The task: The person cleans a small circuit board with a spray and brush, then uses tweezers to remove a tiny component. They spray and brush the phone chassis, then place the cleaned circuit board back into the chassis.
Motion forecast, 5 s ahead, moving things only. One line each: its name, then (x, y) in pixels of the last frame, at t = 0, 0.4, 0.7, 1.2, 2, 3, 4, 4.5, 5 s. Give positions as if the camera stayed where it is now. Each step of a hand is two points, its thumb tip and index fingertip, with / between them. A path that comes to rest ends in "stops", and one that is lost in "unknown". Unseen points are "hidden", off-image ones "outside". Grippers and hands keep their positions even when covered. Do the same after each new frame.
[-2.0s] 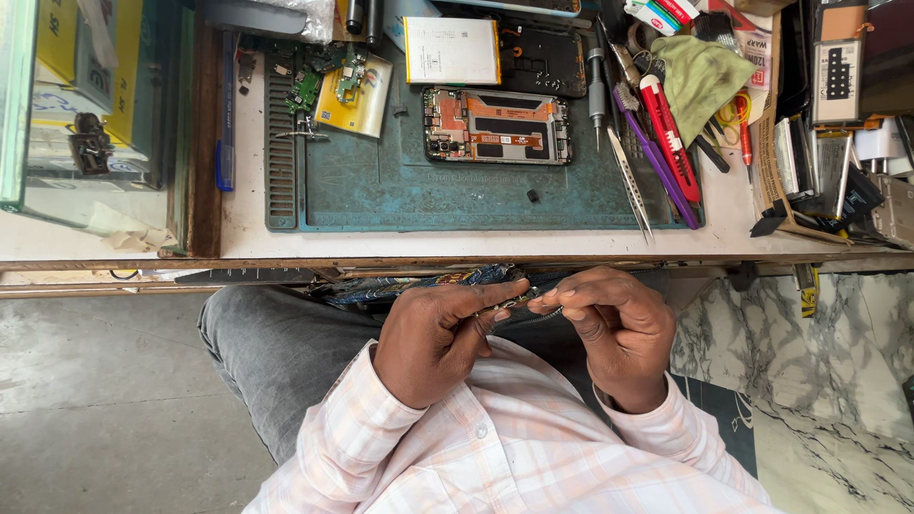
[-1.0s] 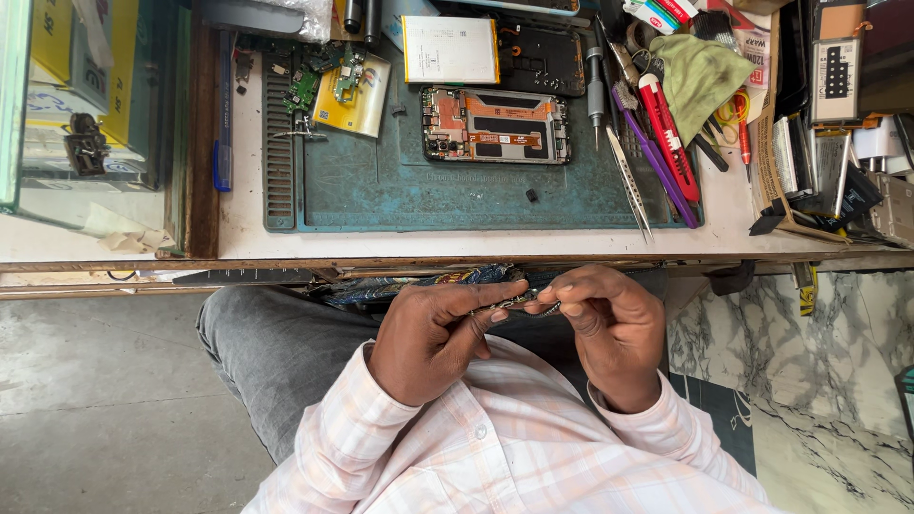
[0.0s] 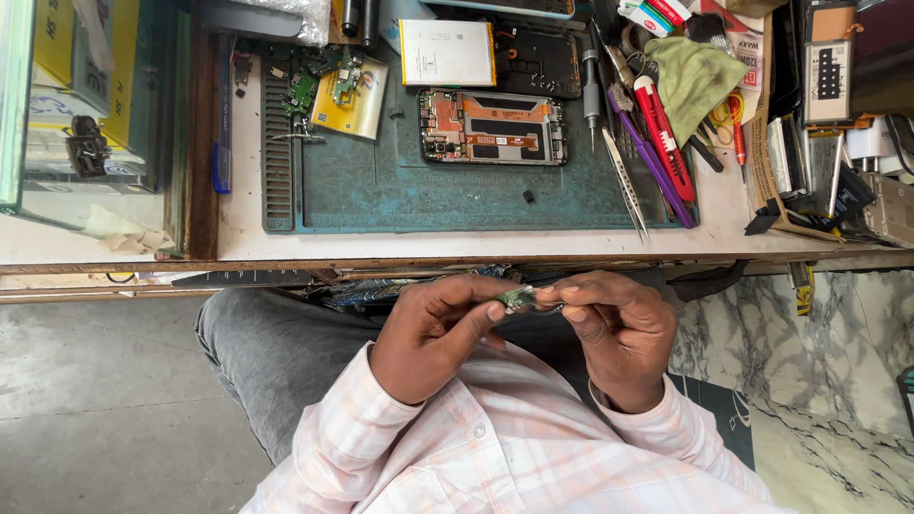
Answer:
small green circuit board: (514, 300) (505, 303) (506, 309) (501, 308) (500, 308) (494, 314) (498, 314) (498, 315) (490, 315)
thin metal blade tool: (550, 308) (563, 309) (554, 311) (541, 315) (535, 317) (534, 316) (542, 318) (530, 321) (518, 318)
left hand: (501, 309)/(522, 286) (502, 311)/(503, 304) (489, 318)/(495, 307) (487, 313)/(494, 306) (486, 314)/(494, 308) (479, 316)/(491, 316) (489, 320)/(497, 317) (488, 322)/(491, 313) (482, 320)/(489, 312)
right hand: (569, 312)/(568, 296) (586, 310)/(581, 291) (571, 317)/(572, 299) (557, 318)/(557, 305) (554, 315)/(557, 305) (553, 313)/(551, 300) (562, 322)/(564, 309) (550, 324)/(556, 316) (542, 323)/(542, 313)

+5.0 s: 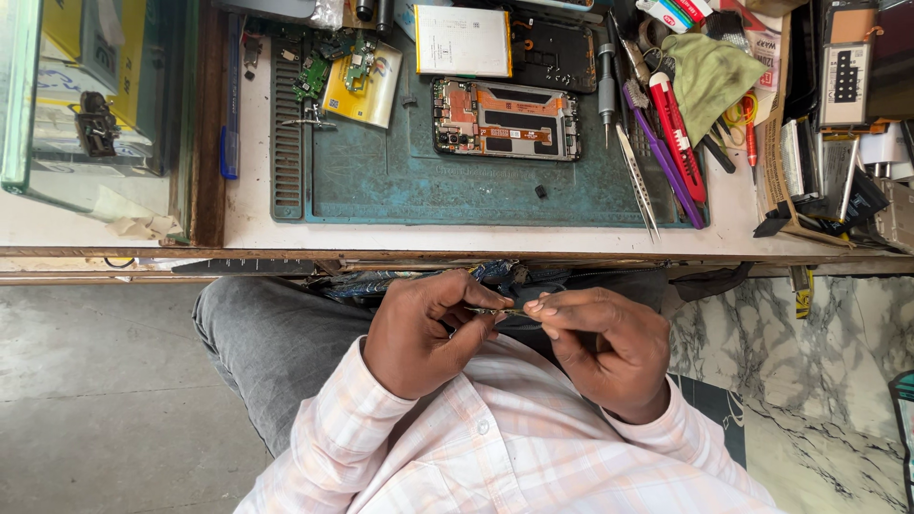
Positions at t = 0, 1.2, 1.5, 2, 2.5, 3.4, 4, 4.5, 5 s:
small green circuit board: (497, 311) (499, 301) (487, 295) (487, 290) (476, 293) (490, 301) stops
thin metal blade tool: (526, 316) (571, 304) (655, 317) (735, 329) hidden hidden hidden hidden hidden
silver tweezers: (637, 178) (637, 178) (637, 178) (637, 178) (637, 178) (610, 303) (596, 308) (572, 280) (597, 288)
left hand: (488, 316)/(496, 308) (483, 309)/(491, 301) (482, 306)/(487, 293) (489, 304)/(482, 298) (475, 302)/(481, 300) (481, 295)/(514, 267) stops
right hand: (549, 321)/(551, 311) (618, 304)/(618, 291) (892, 263)/(891, 252) (762, 328)/(752, 314) (644, 212)/(664, 180) (549, 308)/(559, 293) (533, 310)/(542, 302) (533, 299)/(537, 289) (547, 299)/(557, 287)

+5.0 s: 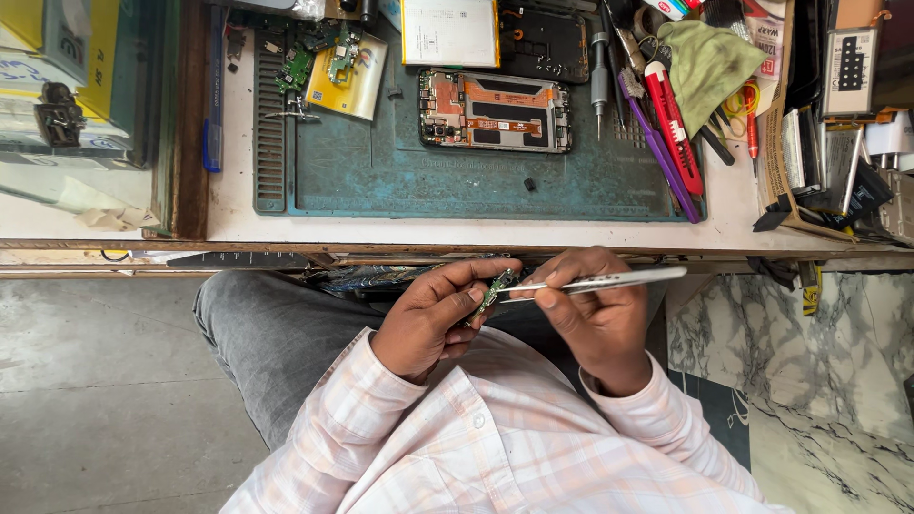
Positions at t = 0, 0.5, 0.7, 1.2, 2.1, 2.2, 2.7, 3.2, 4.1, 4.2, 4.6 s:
silver tweezers: (593, 283) (585, 305) (573, 315) (583, 272) (585, 289) (582, 290) (567, 261) (580, 267) (580, 266) (623, 249) (634, 171)
right hand: (543, 294)/(554, 281) (524, 302)/(538, 292) (513, 305)/(526, 295) (541, 292)/(546, 278) (527, 296)/(538, 284) (526, 300)/(534, 285) (530, 285)/(533, 270) (538, 285)/(545, 271) (551, 285)/(547, 271) (584, 261)/(575, 230) (623, 192)/(648, 182)

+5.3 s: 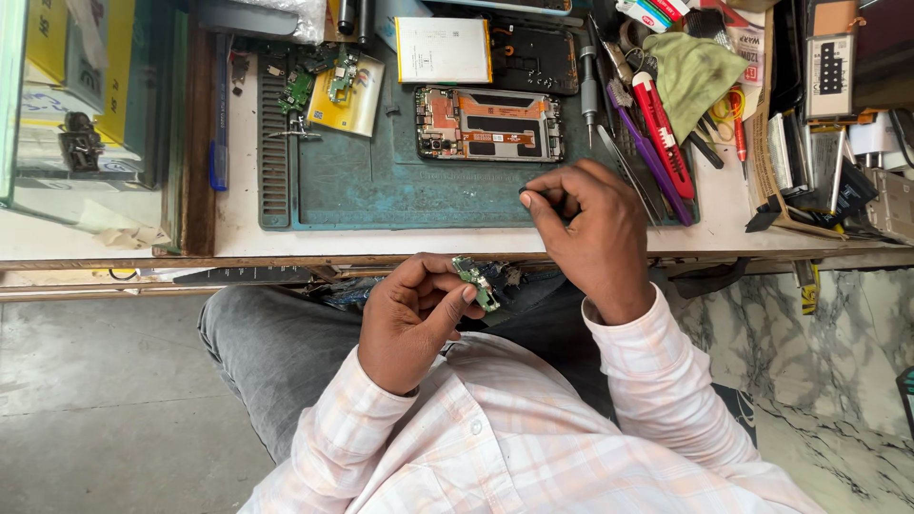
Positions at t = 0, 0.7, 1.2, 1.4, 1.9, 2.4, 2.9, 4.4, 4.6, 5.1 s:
small green circuit board: (476, 284) (489, 287) (489, 293) (486, 290) (488, 294) (489, 294) (491, 297) (485, 299) stops
tiny black component: (523, 193) (511, 282) (501, 289) (496, 288) (495, 294) (492, 293) hidden hidden hidden hidden
left hand: (468, 293)/(464, 275) (483, 300)/(477, 288) (483, 300)/(473, 303) (479, 300)/(471, 301) (478, 301)/(481, 297) (476, 298)/(478, 301) (472, 297)/(479, 287) (477, 310)/(485, 286) (482, 314)/(487, 289) (480, 313)/(482, 274)
right hand: (527, 196)/(535, 187) (526, 283)/(518, 278) (513, 296)/(510, 285) (506, 298)/(507, 287) (499, 304)/(501, 289) (496, 310)/(505, 285) (492, 317)/(502, 287) (497, 317)/(507, 287) (498, 317)/(508, 290) (492, 321)/(505, 294)

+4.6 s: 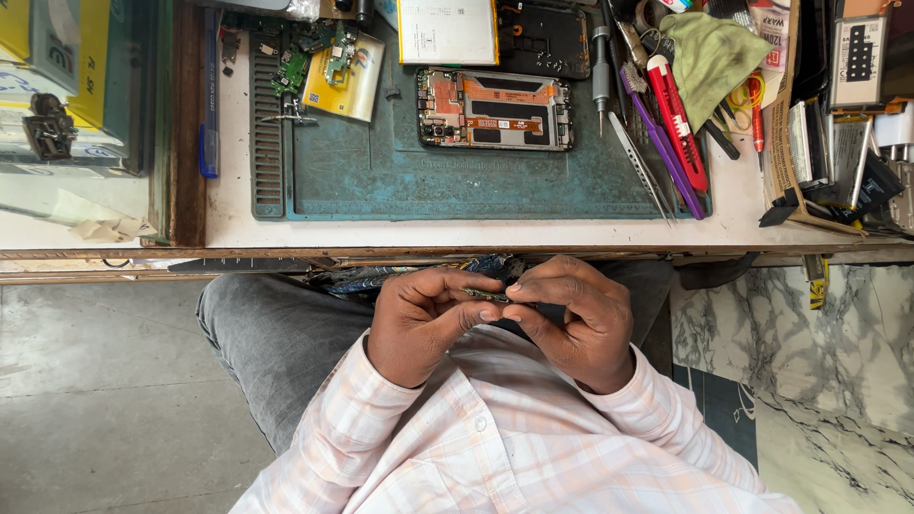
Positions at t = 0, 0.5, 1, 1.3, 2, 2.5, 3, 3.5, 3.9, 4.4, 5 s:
small green circuit board: (493, 296) (490, 293) (501, 299) (501, 296) (499, 296) (504, 292) (505, 287) (515, 277) (513, 270) (511, 274) (604, 177)
left hand: (488, 311)/(494, 284) (487, 309)/(490, 268) (490, 310)/(493, 292) (497, 311)/(497, 289) (496, 302)/(498, 290) (496, 302)/(496, 287) (489, 297)/(495, 277) (462, 273)/(483, 258) (462, 277)/(478, 263) (459, 273)/(473, 276) (465, 276)/(481, 276)
right hand: (506, 315)/(517, 287) (500, 319)/(513, 291) (503, 316)/(515, 288) (510, 309)/(519, 288) (509, 308)/(514, 287) (507, 310)/(514, 285) (511, 306)/(520, 274) (532, 302)/(532, 263) (534, 290)/(535, 258) (526, 297)/(535, 261) (604, 194)/(622, 163)

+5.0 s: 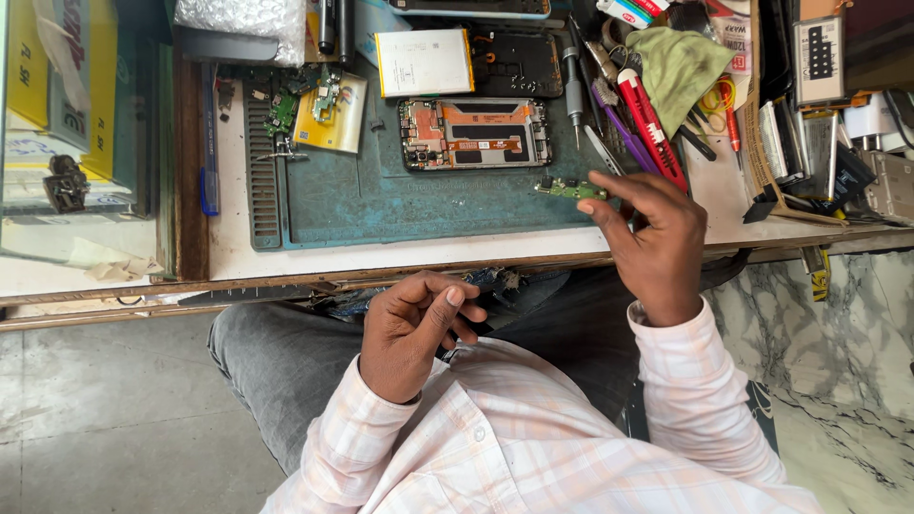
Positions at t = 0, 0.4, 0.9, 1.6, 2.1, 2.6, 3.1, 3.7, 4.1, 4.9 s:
open phone chassis: (476, 134) (476, 134) (473, 127) (493, 132) (498, 296) (486, 315) (488, 318) (490, 321) (486, 318) (464, 304)
left hand: (455, 292)/(472, 291) (452, 287)/(467, 286) (456, 237)/(389, 135) (443, 239)/(403, 166) (486, 303)/(494, 256) (479, 293)/(484, 279) (479, 294)/(487, 278) (468, 287)/(484, 288) (459, 283)/(480, 283) (434, 271)/(460, 260)
right hand: (582, 205)/(595, 174) (565, 193)/(580, 158) (527, 172)/(553, 142) (582, 151)/(590, 140) (571, 246)/(570, 222) (484, 275)/(492, 254) (490, 290)/(489, 276) (499, 301)/(495, 289) (535, 276)/(542, 258) (866, 52)/(911, 17)

